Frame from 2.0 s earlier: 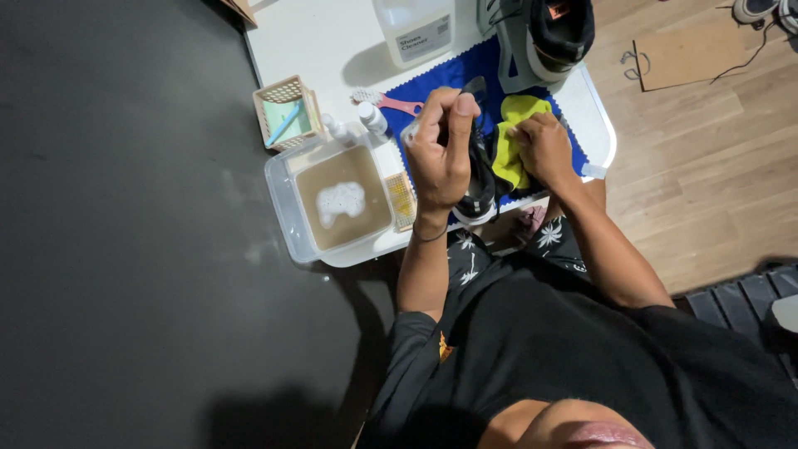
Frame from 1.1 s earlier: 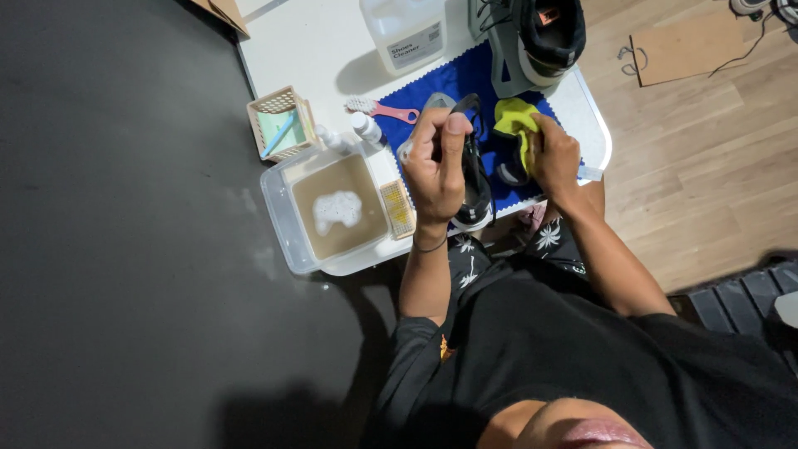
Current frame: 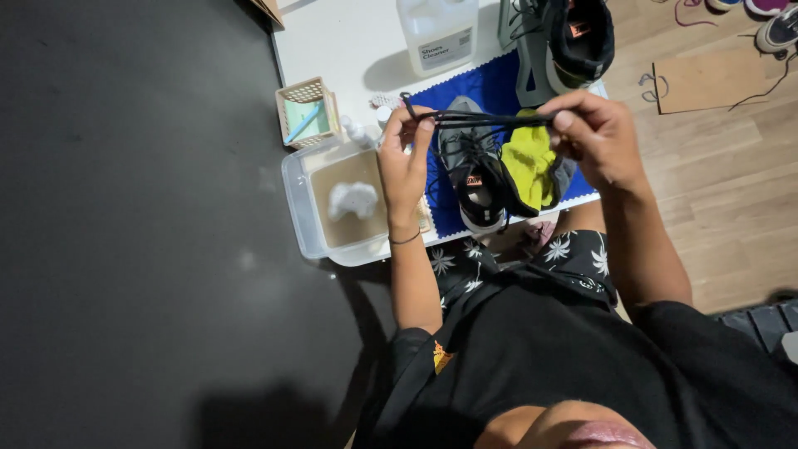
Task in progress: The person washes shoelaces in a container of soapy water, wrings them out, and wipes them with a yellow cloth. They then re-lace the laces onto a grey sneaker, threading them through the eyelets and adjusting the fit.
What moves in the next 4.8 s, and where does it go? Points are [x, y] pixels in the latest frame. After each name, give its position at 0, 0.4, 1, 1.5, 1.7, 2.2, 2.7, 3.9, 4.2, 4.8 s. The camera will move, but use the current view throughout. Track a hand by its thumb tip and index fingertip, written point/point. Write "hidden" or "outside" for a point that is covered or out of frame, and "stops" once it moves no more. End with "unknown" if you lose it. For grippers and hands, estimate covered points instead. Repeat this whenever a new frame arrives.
black shoelace: [471, 118] [451, 88] [410, 80] [419, 90] [422, 82] [423, 54] [401, 22] [336, 46] [324, 48] [335, 50]
pink brush: [389, 102] [389, 102] [389, 102] [389, 102] [389, 102] [389, 102] [389, 102] [389, 102] [369, 104] [359, 94]
left hand: [431, 120]/[433, 116] [409, 92]/[404, 81] [416, 114]/[395, 65] [402, 95]/[399, 85] [409, 90]/[408, 81] [417, 53]/[416, 35] [385, 16]/outside [316, 40]/[316, 31] [300, 50]/[300, 31] [311, 55]/[310, 25]
right hand: [556, 115]/[545, 106] [528, 73]/[520, 62] [414, 79]/[403, 65] [470, 123]/[459, 90] [496, 157]/[487, 132] [528, 193]/[519, 173] [535, 195]/[526, 174] [449, 129]/[441, 121] [404, 111]/[400, 106] [369, 105]/[366, 101]

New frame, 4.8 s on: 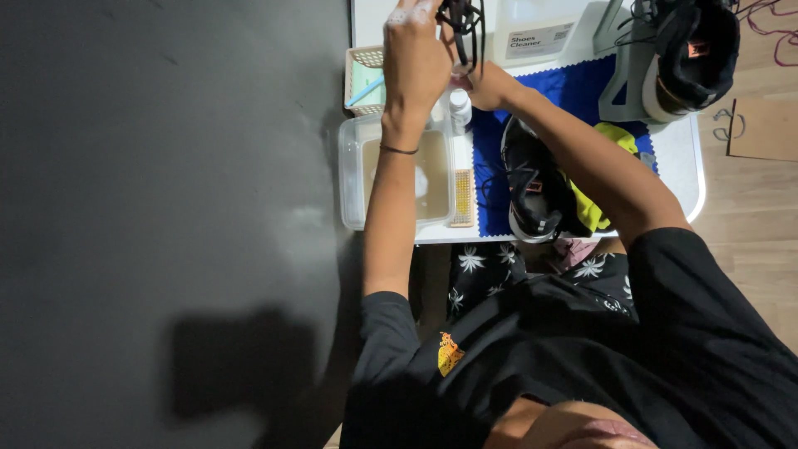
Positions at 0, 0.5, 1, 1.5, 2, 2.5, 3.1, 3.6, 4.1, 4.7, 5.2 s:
black shoelace: [463, 25] [491, 52] [507, 108] stops
pink brush: [460, 77] [461, 96] stops
left hand: [441, 26]/outside [474, 44]/[491, 28] [537, 101]/[539, 59] [543, 186]/[544, 153] [535, 188]/[534, 170] [532, 187]/[541, 184] [530, 191]/[526, 186] [533, 192]/[529, 185] [546, 193]/[536, 166] [541, 177]/[546, 169] [549, 178]/[546, 168]
right hand: [459, 89]/[457, 85] [548, 147]/[533, 127] [626, 223]/[617, 202] [563, 193]/[577, 164] [576, 198]/[584, 171] [546, 187]/[549, 181] [535, 177]/[547, 175] [551, 165]/[544, 165] [571, 203]/[575, 192] [557, 186]/[560, 174] [554, 171]/[556, 169]

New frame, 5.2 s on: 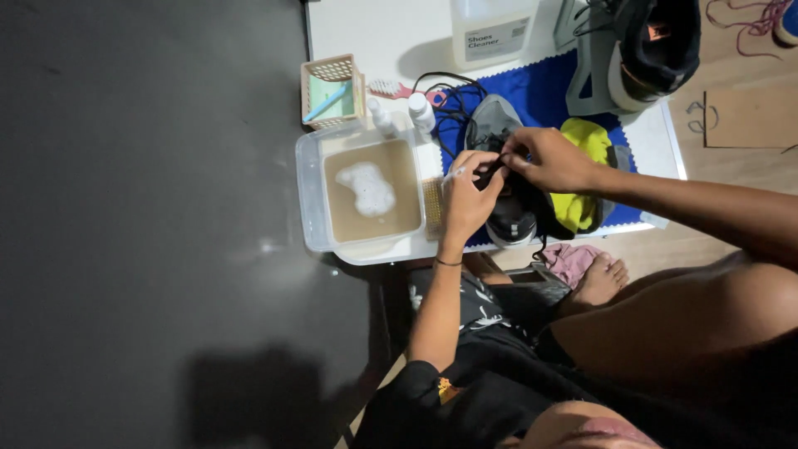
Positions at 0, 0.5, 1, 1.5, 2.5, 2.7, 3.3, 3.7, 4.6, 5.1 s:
grey sneaker: [501, 168] [498, 167] [488, 153] [480, 166] [483, 167] stops
black shoelace: [495, 150] [489, 144] [479, 140] [473, 153] [473, 151] [476, 149] [474, 140] [479, 138] [478, 147] [474, 143]
left hand: [503, 171]/[499, 161] [506, 184]/[495, 169] [485, 176]/[482, 157] [479, 176]/[483, 161] [479, 173]/[480, 173] [489, 176]/[480, 169] [495, 173]/[473, 157] [492, 181]/[470, 153] [486, 171]/[469, 160] [500, 173]/[489, 151]
right hand: [510, 163]/[512, 162] [504, 168]/[513, 169] [496, 150]/[494, 155] [506, 178]/[503, 163] [500, 169]/[493, 160] [501, 168]/[502, 160] [492, 163]/[493, 156] [493, 150]/[501, 146] [502, 174]/[502, 155] [501, 154]/[504, 151]

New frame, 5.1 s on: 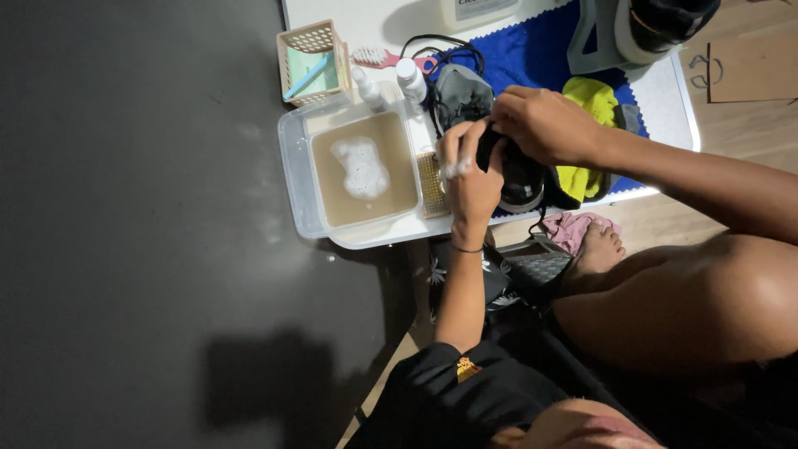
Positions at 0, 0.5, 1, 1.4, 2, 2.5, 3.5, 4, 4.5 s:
left hand: [502, 146]/[489, 123] [507, 134]/[511, 129] [488, 128]/[484, 129] [494, 133]/[501, 125] [508, 139]/[512, 111] [500, 135]/[497, 134] [487, 138]/[483, 148] [493, 129]/[494, 128] [493, 130]/[481, 141]
right hand: [502, 125]/[505, 122] [518, 132]/[518, 127] [518, 126]/[517, 121] stops

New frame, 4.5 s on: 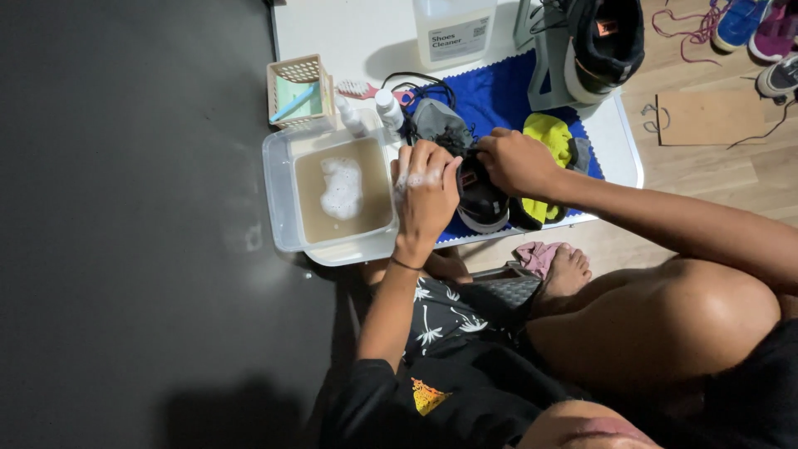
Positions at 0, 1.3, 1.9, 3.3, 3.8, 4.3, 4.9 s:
black shoelace: [451, 141] [456, 140] stops
left hand: [462, 156]/[451, 166] [471, 161]/[466, 158] [466, 153]/[458, 169] stops
right hand: [482, 157]/[483, 155] [487, 159]/[486, 155] [503, 155]/[502, 152] [500, 173]/[497, 164] [491, 149]/[485, 148] [484, 149]/[485, 148] [483, 153]/[483, 149]

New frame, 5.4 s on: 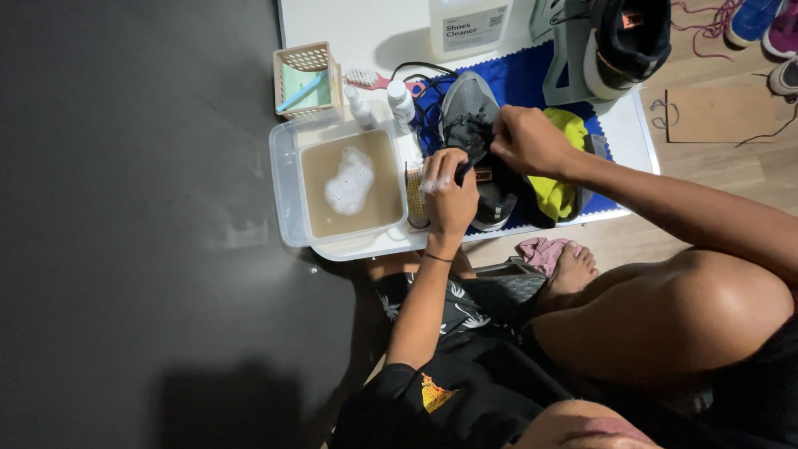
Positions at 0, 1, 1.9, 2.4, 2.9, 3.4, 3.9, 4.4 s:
black shoelace: [475, 131] [476, 132] [475, 135] [470, 134] [474, 129] [478, 130] [474, 133] [494, 130]
right hand: [495, 144]/[503, 136] [502, 138]/[519, 133] [510, 135]/[504, 132] [489, 153]/[495, 144] [507, 118]/[505, 117] [508, 117]/[507, 124] [503, 140]/[497, 132] [553, 101]/[542, 82]

